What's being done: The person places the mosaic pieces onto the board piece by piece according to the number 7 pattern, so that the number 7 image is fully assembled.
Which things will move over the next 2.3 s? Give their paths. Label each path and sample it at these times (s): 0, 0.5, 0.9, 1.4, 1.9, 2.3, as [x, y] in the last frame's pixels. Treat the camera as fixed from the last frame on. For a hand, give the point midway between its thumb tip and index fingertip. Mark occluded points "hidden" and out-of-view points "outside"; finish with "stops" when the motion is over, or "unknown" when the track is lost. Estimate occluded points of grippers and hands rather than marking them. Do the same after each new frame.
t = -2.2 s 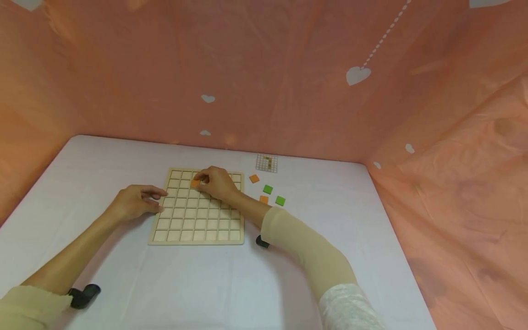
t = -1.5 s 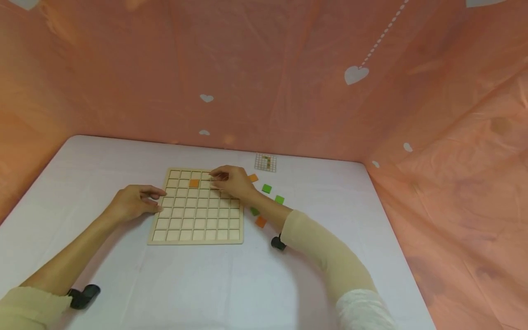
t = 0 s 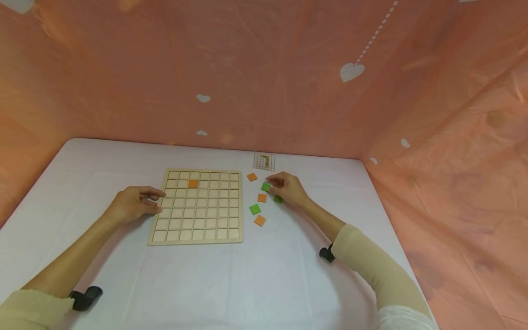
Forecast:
green square tile: [266, 187] [266, 186] [264, 184] [254, 180] [235, 178] [220, 178]
right hand: [264, 185] [261, 187] [260, 185] [250, 181] [230, 179] [215, 179]

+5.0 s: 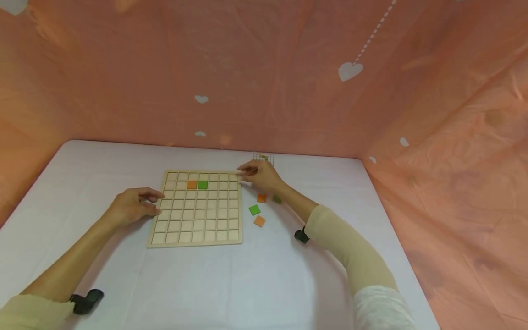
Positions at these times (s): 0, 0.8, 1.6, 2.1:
orange square tile: hidden [251, 178] [249, 176] [240, 175]
right hand: [236, 176] [247, 178] [245, 175] [235, 176]

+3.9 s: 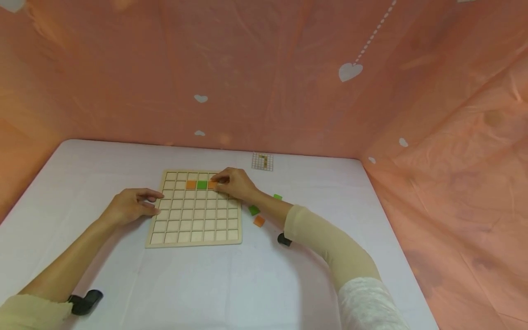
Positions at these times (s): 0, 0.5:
right hand: [209, 185] [225, 179]

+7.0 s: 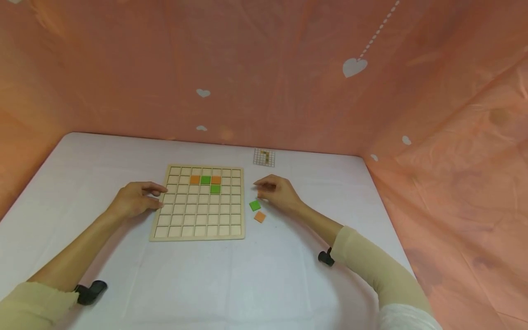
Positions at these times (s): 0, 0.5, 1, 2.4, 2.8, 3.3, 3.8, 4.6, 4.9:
orange square tile: [261, 195] [261, 195] [262, 194] [234, 193] [223, 194] [216, 197] stops
right hand: [252, 190] [259, 194] [258, 194] [229, 194] [218, 195] [211, 198] [210, 200] [224, 193] [236, 194]

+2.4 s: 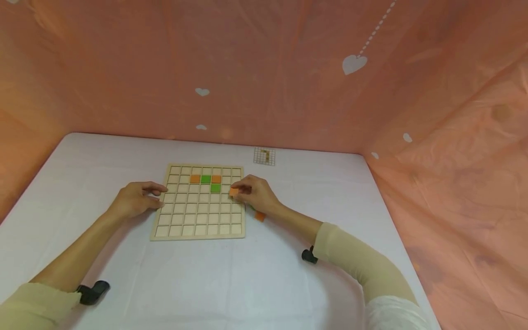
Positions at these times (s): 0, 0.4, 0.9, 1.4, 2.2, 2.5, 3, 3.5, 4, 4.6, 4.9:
orange square tile: [234, 192] [223, 193] [216, 196] stops
green square tile: [255, 205] [255, 205] [255, 205] [255, 205] [255, 205] [255, 205] [255, 205] [255, 205] [254, 203] [249, 196] [240, 197]
right hand: [229, 193] [219, 194] [211, 197] [210, 199] [224, 192] [236, 193] [251, 198] [252, 204] [250, 205] [244, 197] [236, 198]

